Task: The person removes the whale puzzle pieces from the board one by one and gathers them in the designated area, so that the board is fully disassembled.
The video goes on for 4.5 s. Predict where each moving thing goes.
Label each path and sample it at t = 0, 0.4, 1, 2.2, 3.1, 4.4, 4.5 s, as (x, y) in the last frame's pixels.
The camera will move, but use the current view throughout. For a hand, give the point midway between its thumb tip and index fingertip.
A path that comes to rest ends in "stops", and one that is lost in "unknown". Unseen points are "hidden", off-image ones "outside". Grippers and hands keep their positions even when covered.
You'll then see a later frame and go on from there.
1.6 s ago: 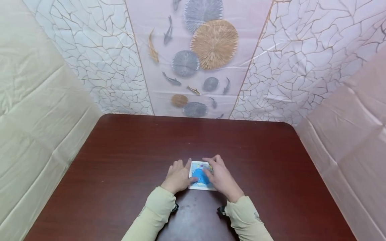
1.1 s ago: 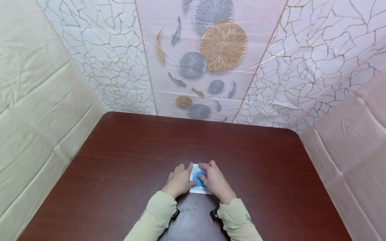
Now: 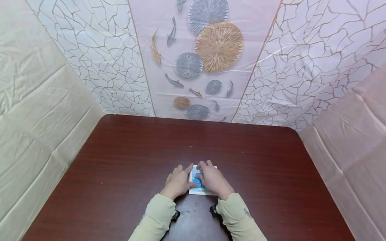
pale blue corner puzzle piece: (196, 171) (196, 171) (196, 171) (197, 171) (197, 170) (209, 170) (220, 170)
right hand: (200, 171) (201, 172) (201, 171) (201, 171) (200, 171) (215, 168) (225, 168)

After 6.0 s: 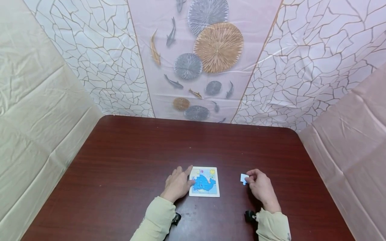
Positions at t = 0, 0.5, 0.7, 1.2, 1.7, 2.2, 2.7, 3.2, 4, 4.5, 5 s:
right hand: (250, 176) (249, 177) (249, 177) (250, 177) (245, 173) (218, 170) (205, 173) (202, 174) (203, 172) stops

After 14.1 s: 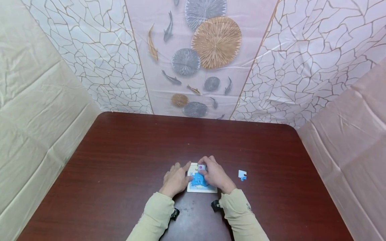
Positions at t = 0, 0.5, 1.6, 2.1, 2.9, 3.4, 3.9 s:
puzzle piece with pink spot: (202, 167) (203, 168) (246, 166) (264, 175) (257, 175) stops
right hand: (202, 167) (202, 168) (248, 162) (267, 171) (261, 174) stops

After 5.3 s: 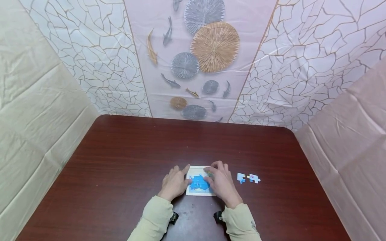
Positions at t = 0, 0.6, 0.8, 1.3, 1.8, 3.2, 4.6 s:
puzzle piece with yellow sun: (209, 173) (210, 172) (209, 172) (210, 171) (209, 171) (209, 171) (240, 163)
right hand: (208, 173) (208, 173) (208, 174) (209, 173) (209, 173) (209, 172) (241, 160)

